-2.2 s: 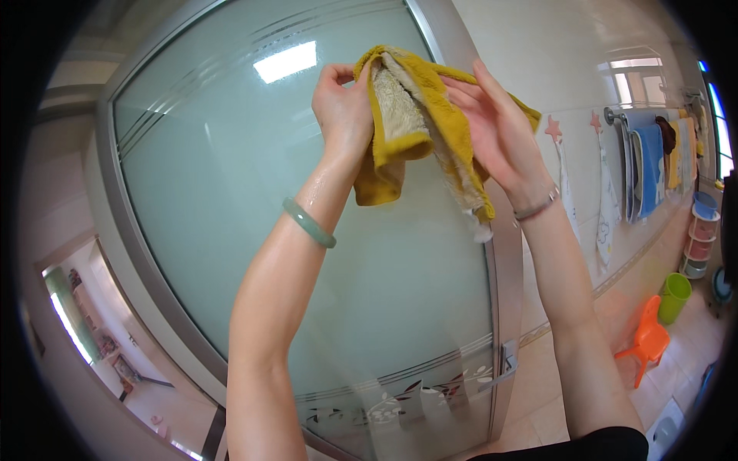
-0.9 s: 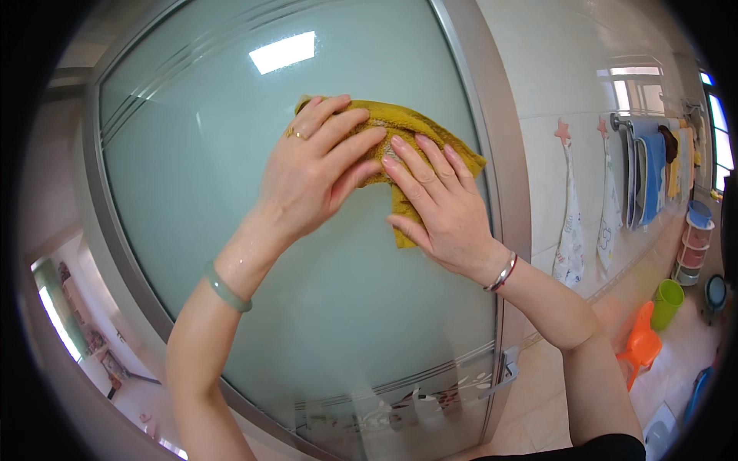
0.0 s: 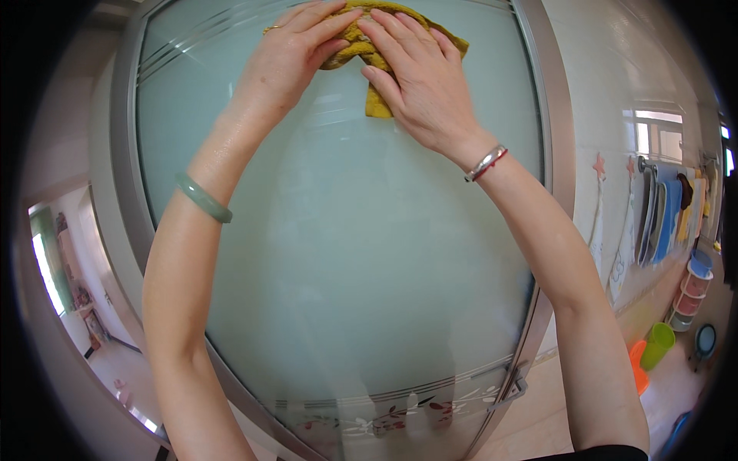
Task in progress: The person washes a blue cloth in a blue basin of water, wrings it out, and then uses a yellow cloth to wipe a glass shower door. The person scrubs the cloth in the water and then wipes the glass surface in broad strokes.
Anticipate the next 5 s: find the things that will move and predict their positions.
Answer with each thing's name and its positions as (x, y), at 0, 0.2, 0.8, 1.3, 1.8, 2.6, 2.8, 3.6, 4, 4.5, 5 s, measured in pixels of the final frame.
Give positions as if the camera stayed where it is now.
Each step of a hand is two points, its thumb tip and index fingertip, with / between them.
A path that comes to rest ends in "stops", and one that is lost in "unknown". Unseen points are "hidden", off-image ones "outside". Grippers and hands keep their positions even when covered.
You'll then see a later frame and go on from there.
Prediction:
yellow cloth: (369, 40) (319, 57) (268, 274) (304, 376) (259, 331) hidden hidden (353, 335) (358, 378) (248, 368) (218, 349)
left hand: (338, 41)/(364, 12) (286, 63)/(307, 28) (253, 299)/(246, 274) (307, 396)/(297, 383) (261, 360)/(248, 341) (159, 116)/(155, 91) (171, 135)/(166, 108) (328, 361)/(338, 343) (338, 403)/(344, 389) (260, 399)/(247, 386) (238, 378)/(222, 362)
right hand: (368, 72)/(369, 26) (320, 89)/(313, 46) (294, 309)/(256, 286) (334, 390)/(301, 390) (302, 347)/(254, 349) unknown

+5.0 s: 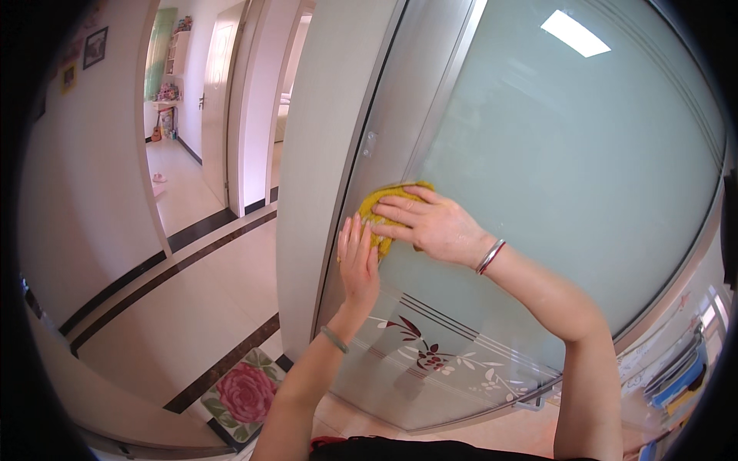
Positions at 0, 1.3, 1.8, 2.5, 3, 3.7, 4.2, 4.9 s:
yellow cloth: (385, 210) (443, 89) (468, 24) outside outside outside outside (690, 91)
left hand: (372, 246)/(368, 222) (412, 130)/(418, 96) (435, 54)/(442, 22) outside outside outside outside unknown
right hand: (408, 237)/(380, 224) (467, 122)/(432, 95) (492, 46)/(460, 18) (496, 5)/outside outside outside (595, 0)/outside unknown

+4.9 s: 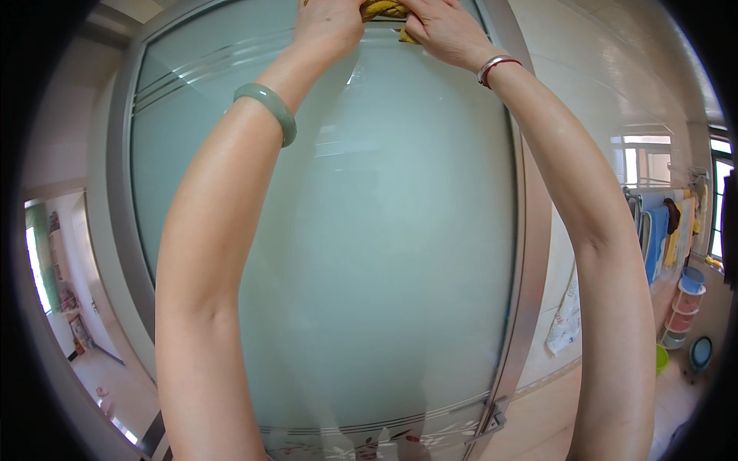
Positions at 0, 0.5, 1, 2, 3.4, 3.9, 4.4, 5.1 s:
yellow cloth: (385, 10) (453, 36) (486, 90) (507, 276) (485, 46) outside (463, 1) outside
left hand: (362, 11)/outside (429, 19)/(437, 3) (465, 70)/(475, 51) (482, 292)/(515, 272) (444, 37)/(478, 27) outside outside outside
right hand: (408, 20)/outside (470, 41)/(454, 7) (499, 97)/(491, 59) (502, 313)/(511, 283) (492, 71)/(497, 41) (473, 10)/outside outside (439, 4)/outside

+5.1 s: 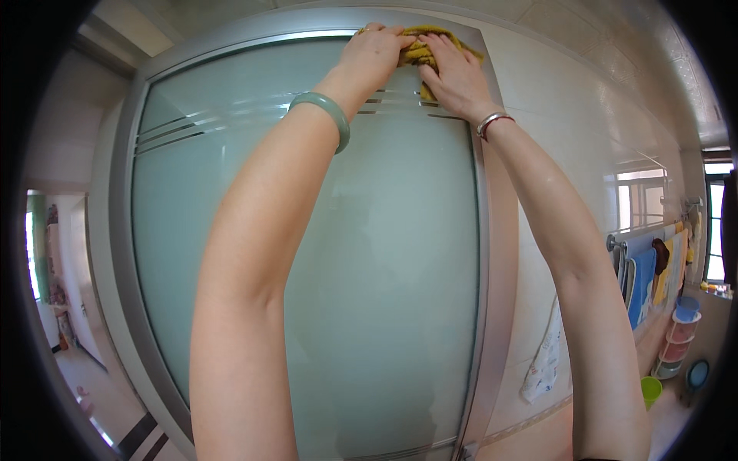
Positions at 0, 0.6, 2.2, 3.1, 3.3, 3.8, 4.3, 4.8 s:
yellow cloth: (417, 48) (282, 103) (395, 429) hidden hidden (449, 400) (421, 432) (374, 443)
left hand: (388, 51)/(414, 36) (246, 117)/(277, 86) (365, 446)/(385, 434) unknown
right hand: (423, 66)/(424, 37) (282, 123)/(288, 82) (421, 437)/(395, 431) unknown

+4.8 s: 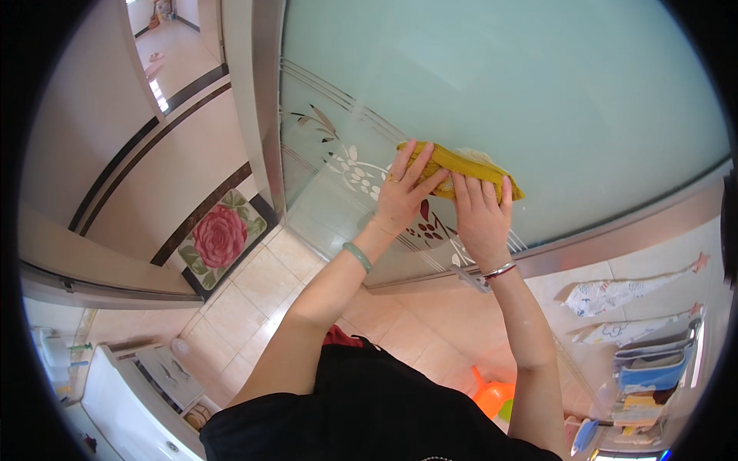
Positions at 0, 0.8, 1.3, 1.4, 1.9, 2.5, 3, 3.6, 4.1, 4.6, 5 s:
yellow cloth: (459, 172) (315, 82) (356, 134) (384, 155) (468, 215) (356, 141) (294, 115) (386, 192) (460, 183) (405, 104) (319, 70)
left hand: (420, 181)/(445, 169) (310, 117)/(303, 86) (357, 165)/(346, 142) (381, 188)/(373, 164) (452, 239)/(457, 217) (359, 171)/(347, 149) (296, 137)/(289, 128) (387, 221)/(378, 201) (445, 204)/(449, 181) (388, 129)/(384, 100) (313, 97)/(304, 74)
right hand: (463, 195)/(458, 167) (320, 100)/(306, 80) (365, 152)/(348, 135) (391, 177)/(374, 159) (473, 237)/(460, 215) (360, 161)/(345, 140) (296, 128)/(284, 113) (390, 209)/(373, 196) (481, 202)/(454, 181) (422, 122)/(394, 95) (327, 82)/(307, 65)

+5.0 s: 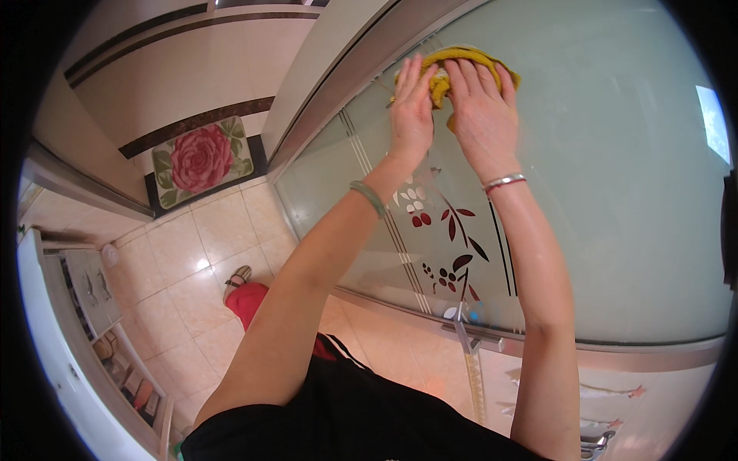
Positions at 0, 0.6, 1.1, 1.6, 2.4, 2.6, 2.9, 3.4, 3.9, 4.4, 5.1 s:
yellow cloth: (454, 74) (375, 160) (471, 265) (547, 258) (428, 127) (423, 161) (431, 245) (461, 290) (485, 296) (423, 192) (349, 115)
left hand: (422, 90)/(432, 64) (361, 183)/(360, 163) (448, 272)/(458, 253) (515, 263)/(538, 245) (405, 154)/(409, 128) (402, 186)/(404, 162) (418, 270)/(422, 251) (448, 320)/(454, 305) (462, 307)/(476, 296) (402, 211)/(407, 190) (336, 136)/(336, 124)
right hand: (459, 92)/(454, 62) (377, 177)/(366, 158) (479, 287)/(472, 262) (550, 278)/(557, 254) (431, 149)/(422, 123) (426, 183)/(413, 161) (441, 266)/(427, 254) (472, 315)/(459, 309) (497, 318)/(483, 307) (434, 214)/(416, 194) (354, 127)/(343, 114)

